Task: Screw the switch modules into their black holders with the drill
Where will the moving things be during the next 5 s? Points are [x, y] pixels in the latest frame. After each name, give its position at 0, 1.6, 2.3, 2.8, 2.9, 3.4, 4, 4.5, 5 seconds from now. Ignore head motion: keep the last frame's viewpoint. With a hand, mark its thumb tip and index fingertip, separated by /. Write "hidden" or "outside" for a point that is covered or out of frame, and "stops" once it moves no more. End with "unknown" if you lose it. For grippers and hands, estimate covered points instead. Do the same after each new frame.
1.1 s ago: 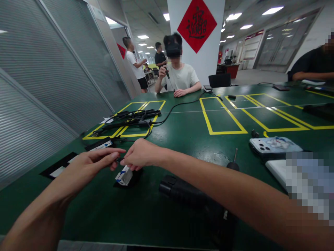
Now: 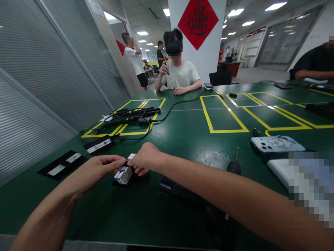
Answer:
black holder with white switch modules: [125, 174] [127, 173] [128, 173] [126, 174] [125, 175] [126, 176] [128, 170] [198, 143] [200, 145]
right hand: [126, 166]/[131, 166] [129, 165]/[132, 164] [131, 168]/[132, 166] [128, 167]/[129, 167] [126, 168]/[128, 167] [128, 173]/[131, 171] [164, 154]/[166, 152] [206, 137]/[205, 131] [201, 151]/[199, 136]

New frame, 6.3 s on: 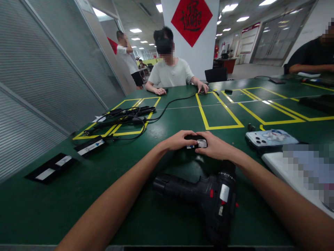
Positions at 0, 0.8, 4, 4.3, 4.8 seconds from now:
black cordless drill: [211, 195] [211, 195] [135, 192] [136, 185] [143, 184]
left hand: [198, 144]/[201, 139] [197, 145]/[201, 138] [143, 219]/[166, 200] [146, 213]/[168, 191] [152, 215]/[167, 190]
right hand: [197, 150]/[195, 134] [197, 150]/[194, 135] [229, 126]/[212, 125] [216, 116]/[213, 119] [207, 126]/[208, 125]

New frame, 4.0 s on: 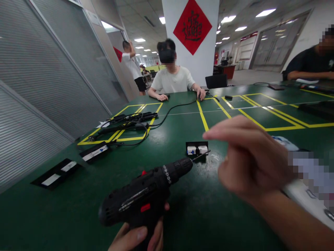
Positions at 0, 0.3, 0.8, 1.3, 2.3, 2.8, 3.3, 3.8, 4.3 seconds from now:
black cordless drill: [142, 199] [141, 192] [143, 192] [139, 193] [134, 194] [135, 195] [136, 195] stops
left hand: [148, 226]/[169, 207] [149, 220]/[170, 198] [156, 223]/[169, 197] [149, 208]/[165, 202] [143, 210]/[160, 201] [145, 212]/[162, 201] stops
right hand: [228, 136]/[212, 135] [216, 123]/[214, 126] [208, 132]/[209, 131] [204, 133]/[204, 132] [197, 150]/[194, 151] [198, 149]/[194, 150] [197, 149]/[195, 149] [198, 149]/[194, 151] [198, 155]/[195, 151]

